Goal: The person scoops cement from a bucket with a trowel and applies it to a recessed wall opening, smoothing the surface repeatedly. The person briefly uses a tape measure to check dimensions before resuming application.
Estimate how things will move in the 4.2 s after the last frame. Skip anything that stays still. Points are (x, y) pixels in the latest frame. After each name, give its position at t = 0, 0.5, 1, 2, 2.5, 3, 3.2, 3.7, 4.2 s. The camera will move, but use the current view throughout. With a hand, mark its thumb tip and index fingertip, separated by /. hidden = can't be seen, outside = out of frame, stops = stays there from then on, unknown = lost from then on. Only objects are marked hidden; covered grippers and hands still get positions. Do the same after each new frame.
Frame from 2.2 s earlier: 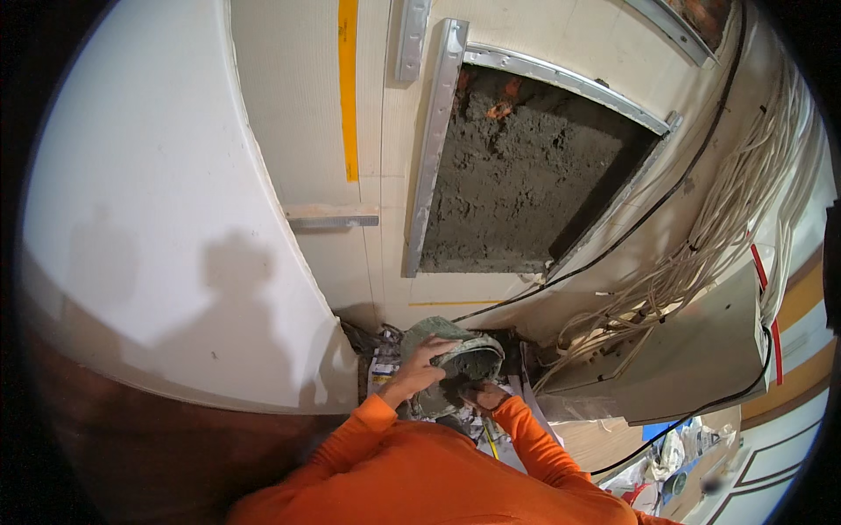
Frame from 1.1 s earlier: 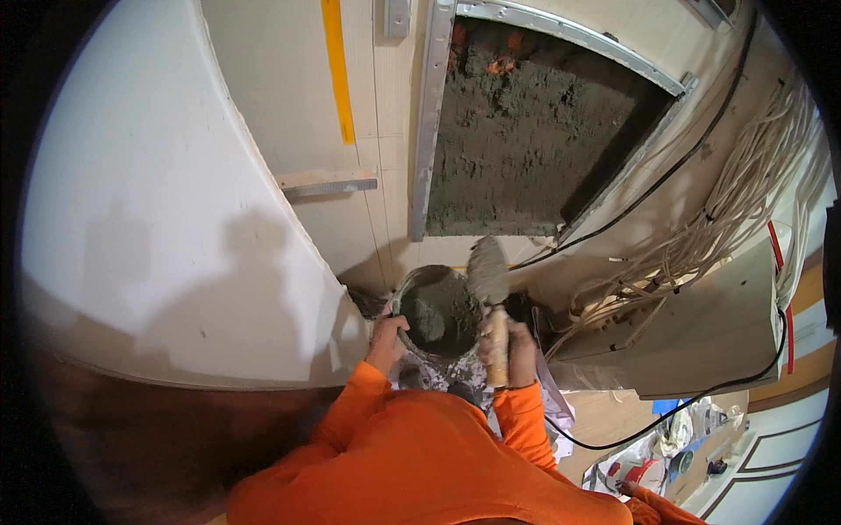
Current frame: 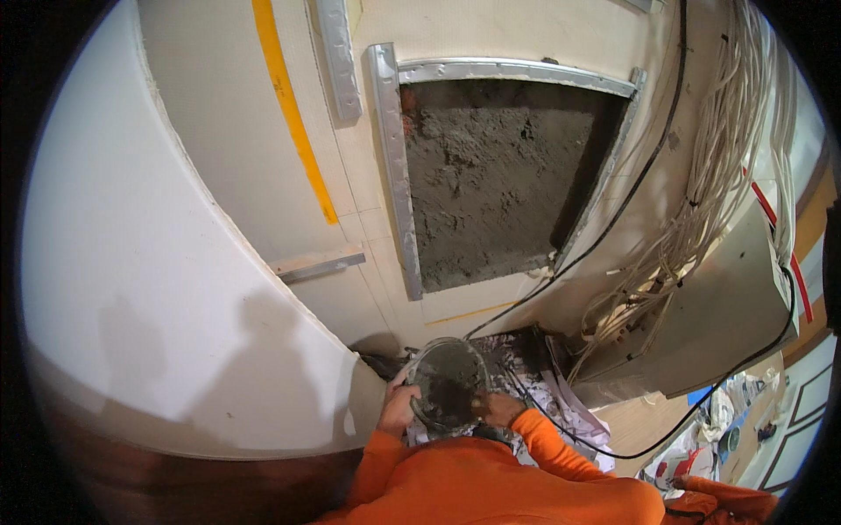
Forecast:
gray-green cement bucket: (447, 383) (465, 374) (473, 365) (425, 378) (414, 392) (465, 371) (464, 370) (478, 355) (522, 387)
wooden-handled trowel: (464, 402) (487, 379) (466, 388) (585, 262) (440, 357) (454, 383) (468, 368) (478, 367) (503, 402)
left hand: (420, 391)/(423, 361) (449, 385)/(459, 354) (433, 378)/(439, 342) (393, 402)/(393, 369) (391, 408)/(394, 382) (434, 386)/(437, 353) (436, 379)/(444, 345) (444, 359)/(453, 328) (489, 381)/(518, 358)
right hand: (473, 408)/(478, 392) (487, 396)/(497, 379) (479, 388)/(466, 400) (557, 277)/(560, 253) (436, 384)/(445, 364) (457, 407)/(463, 390) (467, 396)/(480, 369) (480, 388)/(482, 373) (508, 400)/(499, 410)

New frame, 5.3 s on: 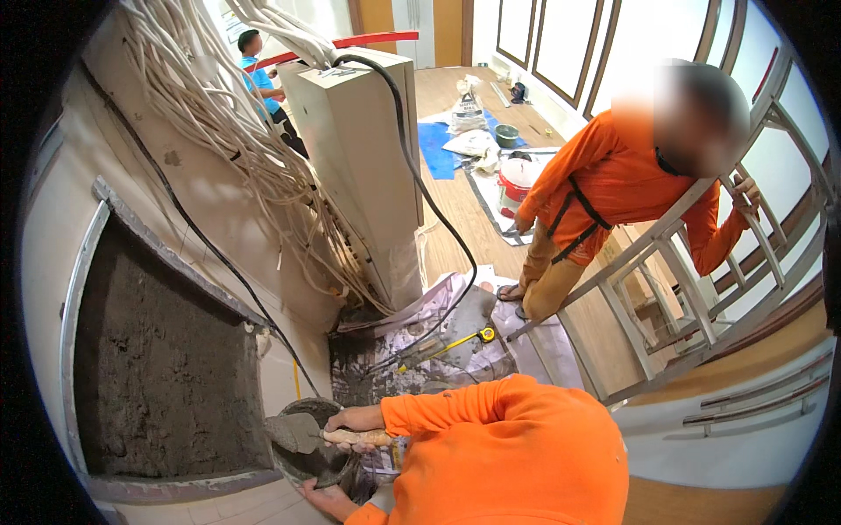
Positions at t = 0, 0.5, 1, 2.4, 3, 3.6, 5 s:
gray-green cement bucket: (313, 446) (310, 457) (339, 496) (341, 459) (344, 438) (292, 439) (260, 438)
wooden-handled trowel: (323, 436) (304, 436) (211, 435) (190, 417) (132, 417) (98, 409) (154, 415)
left hand: (310, 481)/(304, 473) (318, 484)/(293, 473) (361, 523)/(335, 518) (357, 484)/(337, 486) (368, 450)/(358, 468) (319, 454)/(310, 470) (283, 451)/(277, 468)
right hand: (326, 430)/(330, 445) (315, 428)/(315, 445) (225, 439)/(214, 446) (204, 412)/(196, 401) (143, 409)/(133, 399) (103, 396)/(99, 389) (168, 404)/(155, 396)

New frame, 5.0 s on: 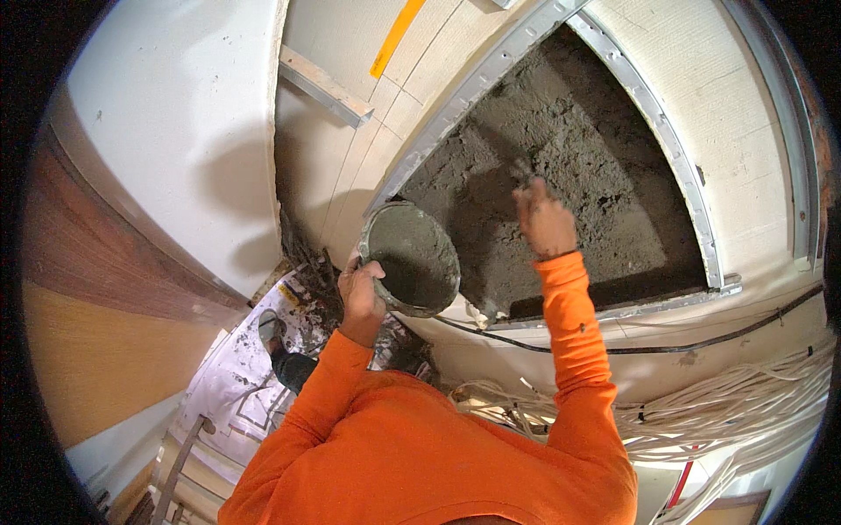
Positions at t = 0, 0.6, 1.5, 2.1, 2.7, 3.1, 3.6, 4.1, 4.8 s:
gray-green cement bucket: (409, 259) (409, 268) (389, 265) (368, 273) (395, 271) (405, 278) (398, 283) (384, 284) (385, 286)
wooden-handled trowel: (520, 168) (602, 114) (618, 117) (635, 146) (528, 194) (608, 158) (652, 190) (521, 219) (619, 196)
left hand: (378, 270)/(370, 240) (382, 278)/(378, 249) (365, 284)/(355, 248) (343, 292)/(331, 260) (363, 287)/(358, 250) (374, 292)/(370, 257) (367, 296)/(364, 261) (351, 297)/(348, 264) (351, 297)/(350, 263)
right hand: (517, 197)/(534, 189) (601, 140)/(612, 134) (626, 133)/(617, 146) (648, 163)/(638, 176) (528, 221)/(544, 215) (611, 183)/(615, 186) (658, 207)/(651, 210) (516, 245)/(529, 242) (622, 222)/(623, 221)

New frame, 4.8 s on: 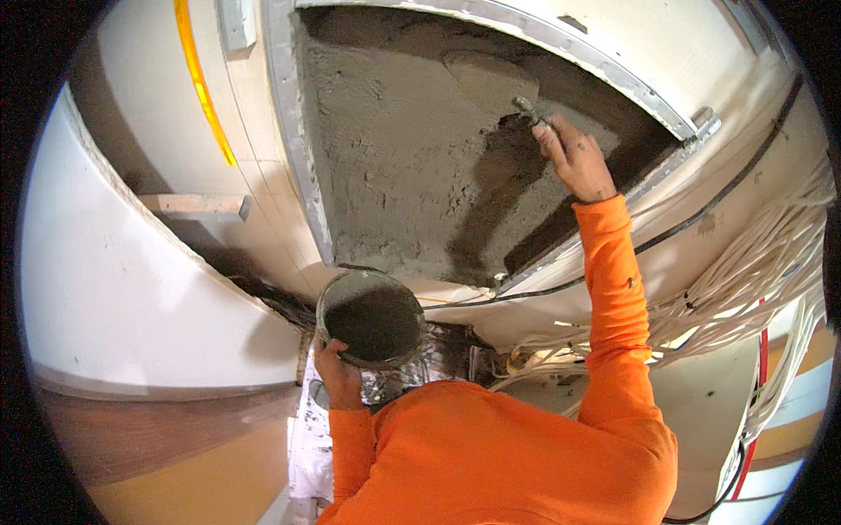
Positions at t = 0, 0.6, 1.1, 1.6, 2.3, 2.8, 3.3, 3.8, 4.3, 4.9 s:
gray-green cement bucket: (371, 319) (368, 324) (365, 326) (354, 324) (359, 335) (356, 338) (353, 333) (346, 337) (337, 344) (330, 347)
wooden-handled trowel: (520, 105) (576, 132) (428, 185) (536, 138) (465, 238) (520, 171) (571, 105) (417, 213) (454, 115) (554, 102)
left hand: (345, 347)/(330, 317) (340, 348)/(330, 318) (336, 352)/(326, 322) (324, 351)/(317, 320) (329, 356)/(324, 328) (329, 362)/(322, 339) (329, 360)/(320, 338) (323, 361)/(310, 341) (319, 369)/(304, 346) (310, 379)/(293, 351)
right hand: (538, 131)/(544, 127) (578, 165)/(584, 158) (434, 207)/(445, 199) (542, 165)/(551, 162) (470, 257)/(477, 246) (531, 196)/(545, 191) (588, 131)/(597, 120) (425, 236)/(436, 220) (468, 139)/(480, 127) (569, 124)/(564, 133)

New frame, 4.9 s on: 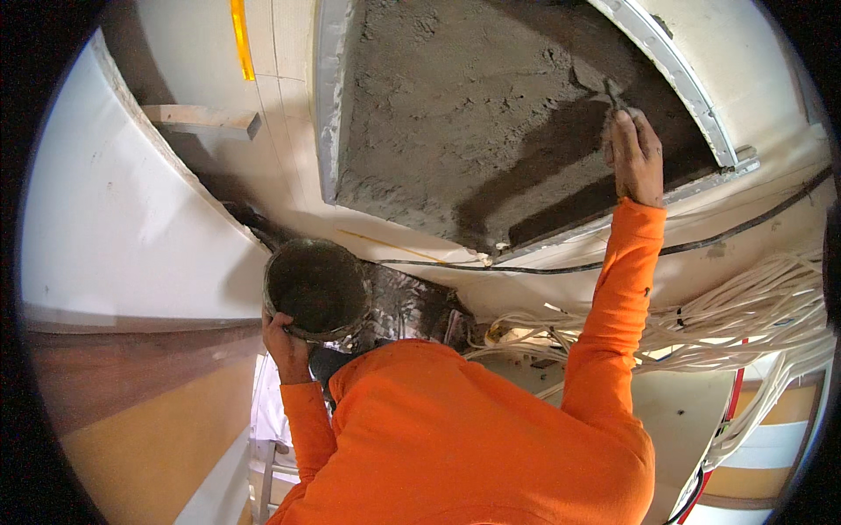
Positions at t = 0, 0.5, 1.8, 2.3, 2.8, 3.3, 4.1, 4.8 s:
gray-green cement bucket: (317, 289) (319, 291) (313, 306) (311, 303) (316, 299) (316, 294) (323, 302) (343, 275)
wooden-handled trowel: (610, 89) (466, 95) (473, 76) (412, 131) (445, 75) outside (409, 157) (583, 133)
left hand: (291, 320)/(277, 288) (291, 325)/(279, 292) (287, 341)/(274, 305) (287, 337)/(274, 303) (294, 331)/(278, 299) (292, 324)/(278, 293) (298, 334)/(286, 299) (312, 305)/(306, 269)
right hand: (621, 115)/(611, 122) (467, 131)/(477, 128) (478, 88)/(459, 91) (413, 156)/(428, 151) (446, 95)/(472, 88) (500, 16)/(525, 15) (412, 173)/(426, 166) (580, 160)/(580, 164)

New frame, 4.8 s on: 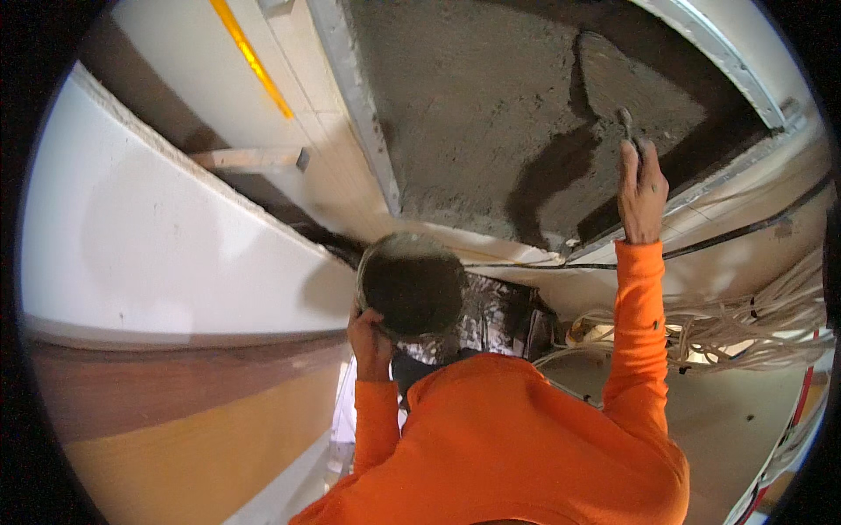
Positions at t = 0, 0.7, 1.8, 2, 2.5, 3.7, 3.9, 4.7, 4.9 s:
gray-green cement bucket: (411, 286) (450, 266) (436, 314) (415, 300) (393, 298) (391, 297) (376, 282) (399, 277) (395, 264)
wooden-handled trowel: (624, 115) (427, 290) (430, 322) (411, 325) (400, 318) (383, 337) (368, 328) (382, 321) (372, 312)
left hand: (381, 316)/(375, 283) (394, 293)/(399, 254) (385, 293)/(427, 262) (368, 285)/(405, 251) (351, 296)/(382, 261) (339, 294)/(364, 253) (330, 285)/(347, 246) (350, 256)/(369, 247) (346, 261)/(357, 244)
right hand: (626, 146)/(629, 150) (424, 326)/(426, 313) (418, 356)/(437, 341) (411, 348)/(431, 332) (392, 339)/(408, 320) (395, 355)/(376, 346) (387, 350)/(363, 341) (385, 331)/(370, 326) (387, 325)/(371, 317)

